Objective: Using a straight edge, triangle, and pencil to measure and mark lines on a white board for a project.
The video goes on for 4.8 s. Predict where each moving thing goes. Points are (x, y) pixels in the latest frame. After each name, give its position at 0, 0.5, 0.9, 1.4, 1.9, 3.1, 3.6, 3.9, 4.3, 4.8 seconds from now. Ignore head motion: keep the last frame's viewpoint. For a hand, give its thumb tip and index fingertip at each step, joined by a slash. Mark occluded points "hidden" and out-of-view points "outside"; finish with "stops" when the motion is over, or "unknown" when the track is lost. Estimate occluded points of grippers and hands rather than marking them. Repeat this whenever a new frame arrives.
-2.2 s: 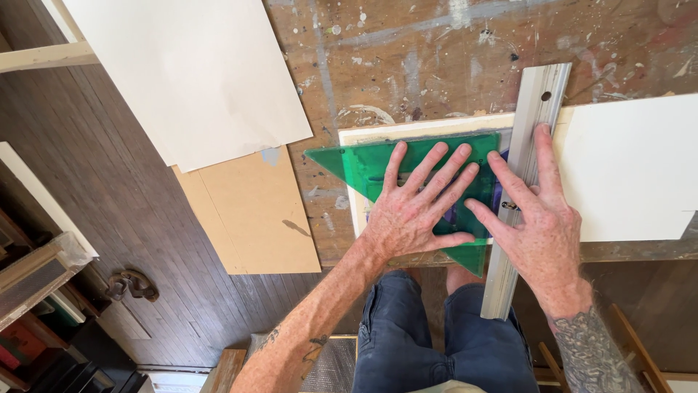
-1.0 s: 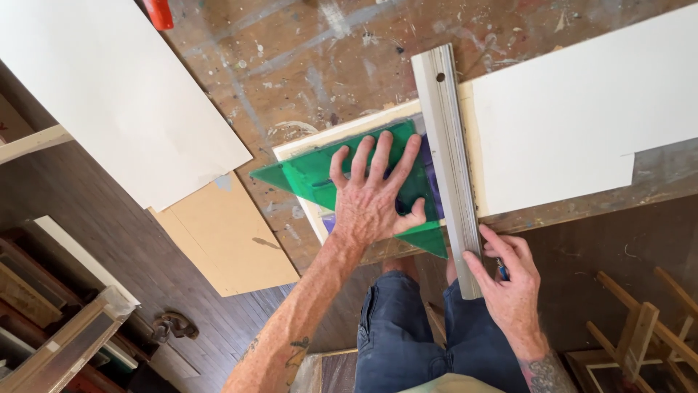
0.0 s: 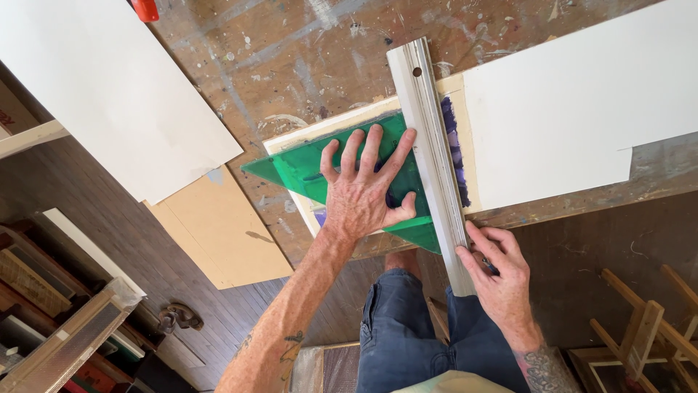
green plastic triangle: (361, 178) (361, 179) (362, 181) (361, 186) (367, 188) (387, 172) (618, 165) outside (677, 189) (595, 218)
metal straight edge: (436, 170) (435, 172) (437, 178) (597, 99) (651, 82) (586, 91) stops
off-white paper sheet: (134, 104) (134, 104) (134, 104) (134, 104) (134, 104) (111, 85) (161, 178) (270, 266) (345, 208) (352, 198)
blue mechanical pencil: (490, 265) (492, 261) (499, 262) (647, 210) (692, 167) (484, 266) (676, 283) outside outside (667, 321)
left hand: (418, 193)/(411, 135) (418, 194)/(410, 135) (418, 195)/(406, 135) (405, 177)/(393, 144) (361, 169)/(347, 138) (116, 193)/(116, 192) (125, 273)/(118, 266) (160, 288)/(167, 276) (243, 180)/(259, 174) (252, 177)/(267, 165)
right hand: (461, 253)/(469, 225) (457, 251)/(469, 226) (464, 253)/(472, 228) (602, 184)/(618, 159) (644, 147)/(663, 127) (447, 255)/(449, 243) (639, 274)/(652, 251) outside (678, 295)/(682, 320) (628, 306)/(637, 325)

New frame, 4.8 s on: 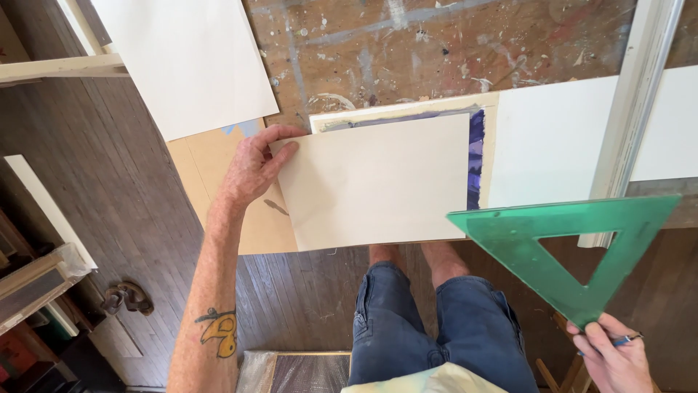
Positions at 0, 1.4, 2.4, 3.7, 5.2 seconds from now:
green plastic triangle: (570, 247) (466, 236) (407, 178) (406, 166) (404, 166)
blue mechanical pencil: (619, 342) (559, 321) (490, 272) (483, 256) (481, 254)
left hand: (290, 146)/(306, 138) (297, 144)/(303, 129) (349, 183)/(338, 158) (410, 195)/(390, 148) (409, 194)/(390, 148)
right hand: (588, 326)/(594, 343) (525, 312)/(517, 297) (461, 261)/(458, 243) (452, 244)/(462, 240) (449, 243)/(458, 238)

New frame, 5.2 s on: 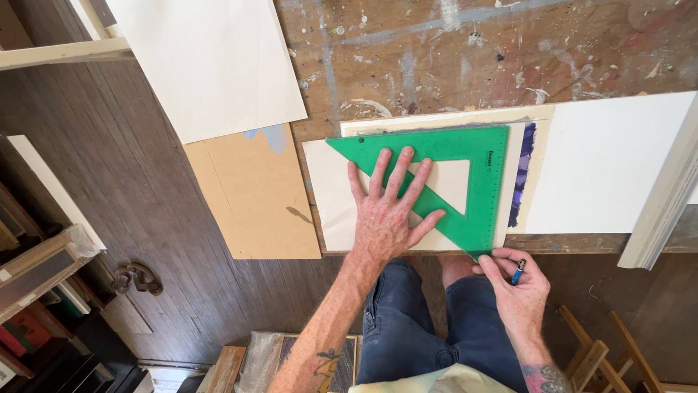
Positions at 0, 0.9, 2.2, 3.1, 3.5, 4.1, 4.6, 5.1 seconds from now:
metal straight edge: (673, 169) (673, 169) outside (529, 180) (529, 177) (563, 157) (558, 153) (556, 149)
blue mechanical pencil: (517, 273) (518, 273) (672, 293) (534, 310) (533, 310) (565, 306) (563, 302) (563, 299)
left hand: (446, 211)/(429, 161) (447, 211)/(430, 162) (451, 210)/(433, 161) (453, 211)/(435, 163) (454, 212)/(434, 161) (502, 213)/(487, 149) (506, 230)/(506, 158) (501, 230)/(492, 160)
right hand: (482, 259)/(492, 254) (483, 258)/(492, 255) (636, 275)/(653, 252) (502, 295)/(512, 274) (502, 293)/(511, 272) (530, 286)/(541, 265) (529, 283)/(540, 261) (528, 281)/(539, 261)

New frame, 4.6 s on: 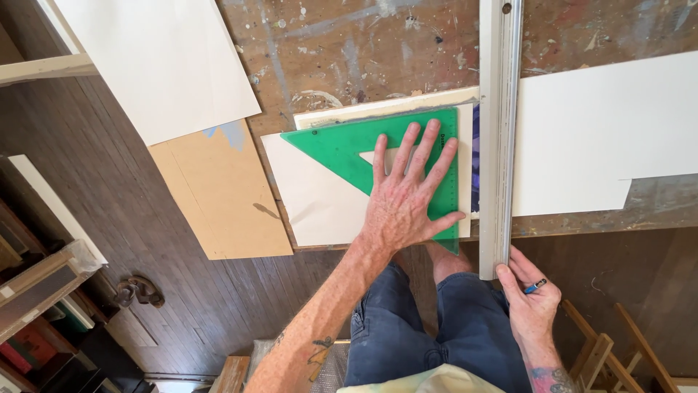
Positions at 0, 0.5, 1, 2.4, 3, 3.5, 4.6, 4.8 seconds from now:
metal straight edge: (497, 131) (497, 128) (485, 131) (468, 138) stops
blue mechanical pencil: (534, 287) (534, 284) (522, 287) (499, 286) (497, 286) (495, 284) stops
left hand: (467, 215)/(456, 142) (460, 215)/(443, 144) (455, 215)/(436, 145) (457, 213)/(445, 149) (460, 212)/(452, 150) stops
right hand: (500, 269)/(511, 248) (499, 268)/(511, 247) (488, 269)/(500, 247) (469, 271)/(479, 250) (468, 271)/(478, 250) (467, 269)/(476, 249) (464, 265)/(476, 243) (463, 266)/(476, 243)

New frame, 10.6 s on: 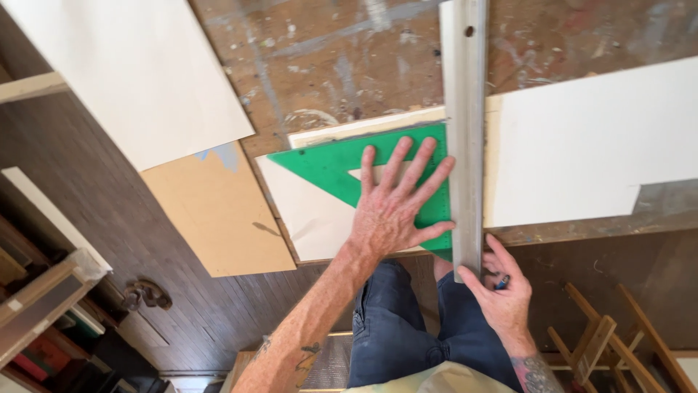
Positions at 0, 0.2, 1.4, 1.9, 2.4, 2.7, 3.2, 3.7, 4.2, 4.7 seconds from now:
blue mechanical pencil: (502, 283) (497, 280) (523, 273) (490, 224) (489, 219) (480, 217) (484, 219) (485, 219) (504, 221) (605, 236)
left hand: (458, 226)/(452, 161) (462, 226)/(452, 159) (461, 222)/(456, 159) (453, 222)/(459, 157) (454, 223)/(458, 158) (451, 224)/(459, 157) (452, 228)/(467, 155) (464, 224)/(477, 147) (467, 226)/(478, 146) (476, 233)/(479, 147)
right hand: (463, 271)/(491, 237) (458, 266)/(483, 233) (492, 259)/(507, 236) (473, 223)/(479, 176) (469, 222)/(480, 166) (469, 221)/(471, 174) (466, 223)/(467, 175) (469, 221)/(467, 178) (483, 223)/(475, 187) (642, 220)/(576, 219)

